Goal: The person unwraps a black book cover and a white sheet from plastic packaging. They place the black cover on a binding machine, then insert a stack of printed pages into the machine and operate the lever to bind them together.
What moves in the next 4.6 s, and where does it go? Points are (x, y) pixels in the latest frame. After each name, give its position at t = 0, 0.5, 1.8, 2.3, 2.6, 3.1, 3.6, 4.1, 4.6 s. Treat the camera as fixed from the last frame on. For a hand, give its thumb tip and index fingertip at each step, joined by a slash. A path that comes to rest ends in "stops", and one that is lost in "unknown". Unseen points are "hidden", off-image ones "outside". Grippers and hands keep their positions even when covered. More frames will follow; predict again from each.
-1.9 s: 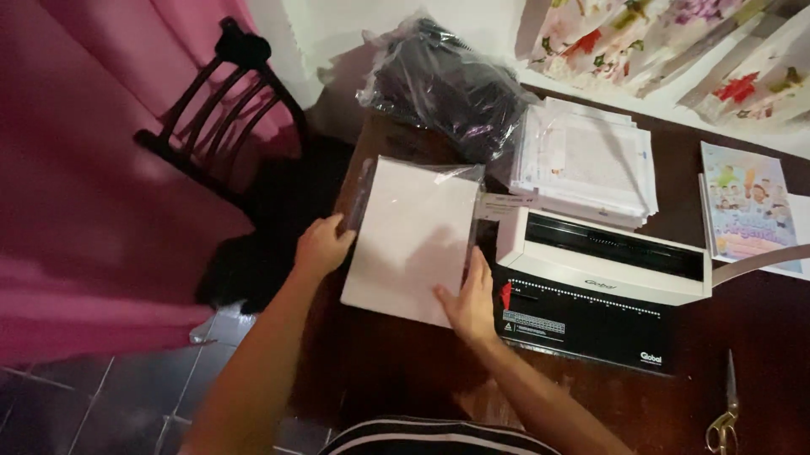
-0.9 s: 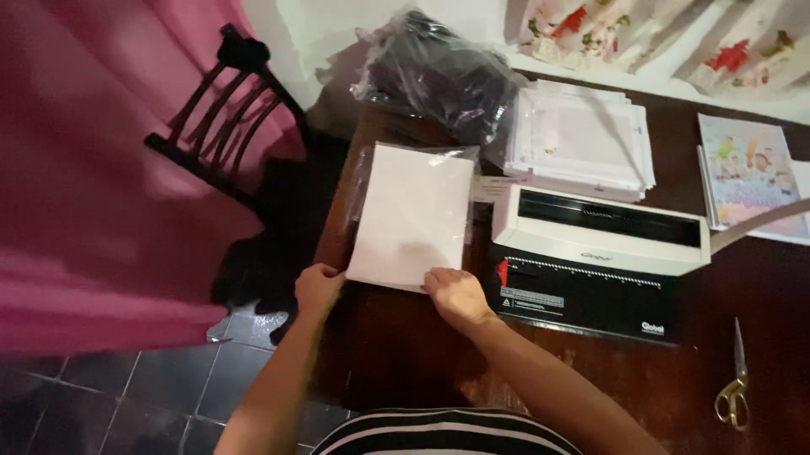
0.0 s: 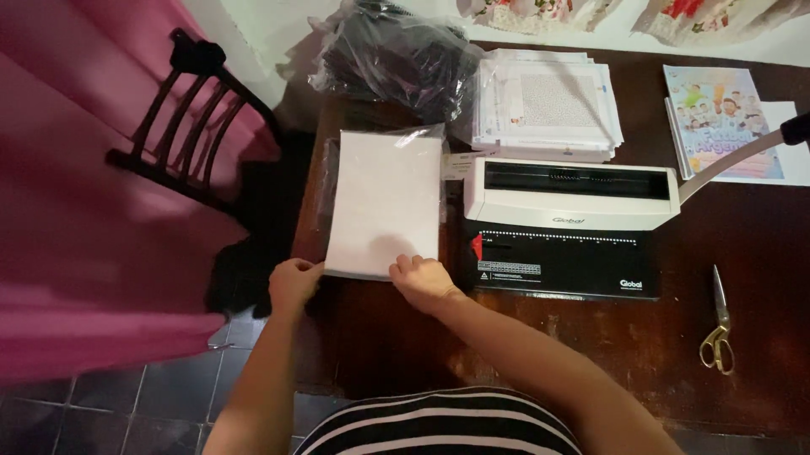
black plastic cover sheet: hidden (352, 278) (159, 321) (620, 323) (666, 330) (601, 323) (678, 335) (709, 354) (718, 361)
translucent plastic cover sheet: hidden hidden (488, 232) (650, 320) (671, 331) (601, 323) (678, 335) (709, 354) (718, 361)
left hand: (324, 264)/(312, 270) (328, 277)/(317, 268) outside (499, 275)/(499, 265) (596, 328)/(580, 287) (535, 322)/(524, 300) (596, 325)/(584, 289) (626, 345)/(613, 299) (640, 357)/(626, 305)
right hand: (397, 285)/(402, 274) (392, 272)/(393, 260) (623, 231)/(621, 235) (765, 314)/(761, 312) (744, 349)/(751, 343) (657, 356)/(659, 345) (755, 373)/(754, 354) (790, 400)/(792, 379) (796, 407)/(798, 385)

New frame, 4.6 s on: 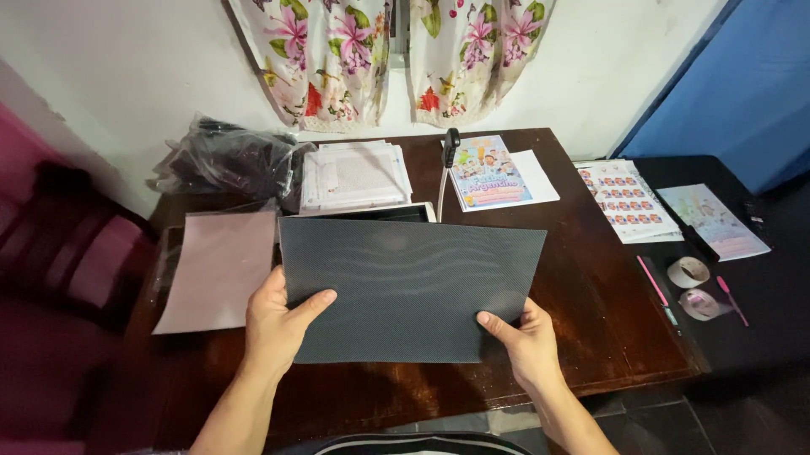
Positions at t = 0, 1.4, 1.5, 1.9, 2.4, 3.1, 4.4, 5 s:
black plastic cover sheet: (408, 291) (420, 277) (421, 277) (422, 275) (398, 305) (377, 296) (371, 293) (370, 292)
translucent plastic cover sheet: (408, 291) (420, 277) (421, 277) (422, 275) (398, 305) (377, 296) (371, 293) (370, 292)
left hand: (333, 292)/(323, 261) (338, 282)/(324, 255) (339, 282)/(329, 255) (339, 279)/(330, 251) (343, 302)/(330, 286) (337, 296)/(323, 282) (356, 325)/(369, 287) (353, 324)/(367, 285)
right hand: (482, 315)/(484, 302) (489, 307)/(494, 295) (493, 303)/(495, 290) (492, 303)/(493, 291) (456, 315)/(459, 304) (425, 296)/(433, 275) (419, 289)/(431, 268) (417, 289)/(428, 267)

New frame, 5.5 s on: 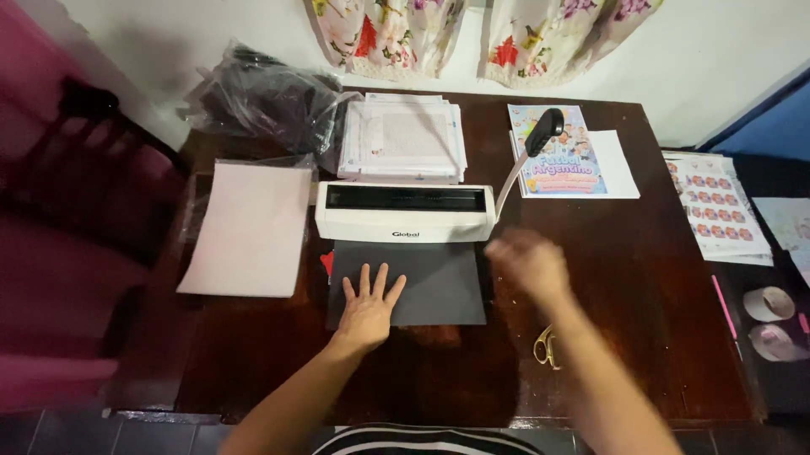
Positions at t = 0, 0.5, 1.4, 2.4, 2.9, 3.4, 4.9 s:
binding machine lever with black grip: (525, 157) (521, 168) (538, 230) (528, 204) (516, 161) stops
gold-handled scissors: (547, 341) (547, 341) (547, 341) (547, 341) (547, 341) (528, 280) (798, 390)
right hand: (490, 249)/(510, 235) (529, 149)/(546, 161) (544, 253)/(543, 223) (541, 206)/(541, 180) (561, 211)/(583, 206) (514, 273)/(529, 271) (792, 391)/(804, 392)

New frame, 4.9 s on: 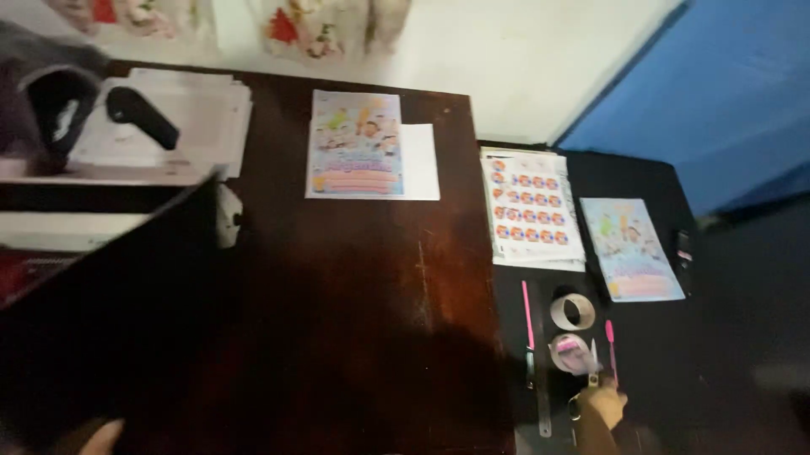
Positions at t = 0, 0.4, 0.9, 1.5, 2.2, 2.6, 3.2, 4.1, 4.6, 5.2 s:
black plastic cover sheet: hidden (344, 292) (343, 273) (330, 275) (334, 284) (349, 272) (446, 279) (421, 283) (317, 251) (317, 251)
translucent plastic cover sheet: hidden hidden (341, 272) (331, 274) (331, 280) (324, 283) (309, 290) (302, 287) (267, 246) (267, 246)
gold-handled scissors: (591, 382) (566, 376) stops
stack of printed pages: (171, 120) (171, 120) (171, 120) (171, 120) (171, 120) (171, 120) (171, 120) (171, 120) (171, 120) (159, 106)
right hand: (595, 381)/(607, 380) (383, 351)/(392, 304) (349, 377)/(368, 296) (340, 352)/(358, 295) (348, 342)/(334, 310) (367, 330)/(353, 311) (496, 278)/(503, 272) (385, 336)/(404, 288) (104, 193)/(99, 180) (162, 152)/(140, 125)

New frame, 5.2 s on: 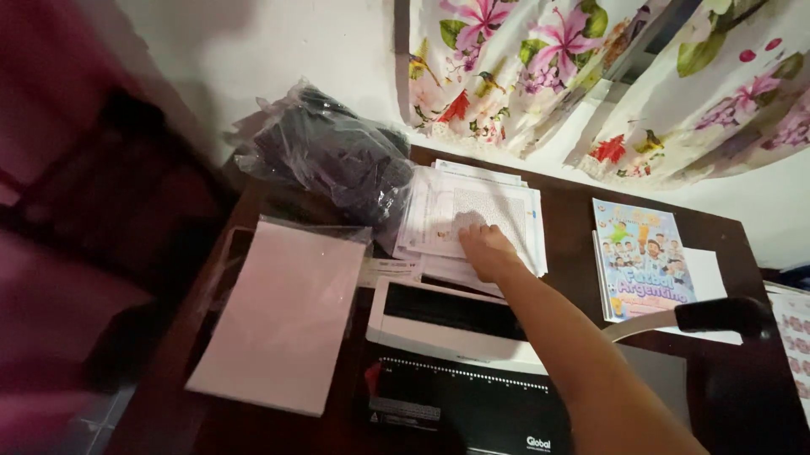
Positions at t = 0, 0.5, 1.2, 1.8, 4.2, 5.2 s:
stack of printed pages: (475, 215) (488, 190) (565, 444) outside outside outside
colorful Futbol Argentino title page with sheets: (643, 263) (643, 263) (643, 263) (643, 263) (679, 288) outside
right hand: (483, 263)/(467, 233) (487, 195)/(487, 195) outside outside (750, 335)/(755, 334) outside

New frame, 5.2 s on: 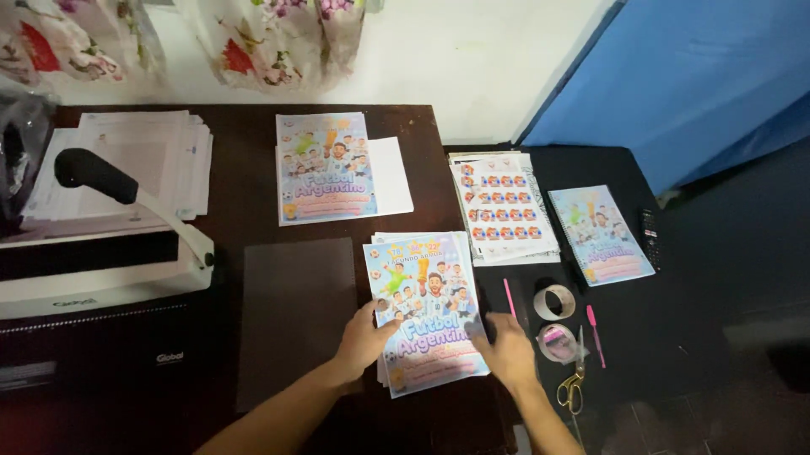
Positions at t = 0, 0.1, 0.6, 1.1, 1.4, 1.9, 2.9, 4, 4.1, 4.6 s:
colorful Futbol Argentino title page with sheets: (427, 313) (427, 316) (432, 312) (430, 314) (444, 290) (338, 276) (128, 317) (145, 306) (140, 307) (118, 385)
left hand: (400, 320)/(384, 304) (401, 321)/(387, 306) (401, 321)/(392, 301) (403, 322)/(391, 303) (390, 325)/(368, 302) (256, 305)/(253, 294) (85, 312)/(80, 300) (98, 311)/(103, 303) (86, 314)/(88, 300) (77, 404)/(69, 365)
right hand: (473, 338)/(487, 320) (466, 326)/(489, 309) (464, 318)/(482, 307) (470, 312)/(482, 306) (481, 310)/(483, 305) (410, 310)/(409, 284) (226, 321)/(231, 305) (218, 319)/(223, 302) (224, 321)/(230, 305) (210, 372)/(265, 322)

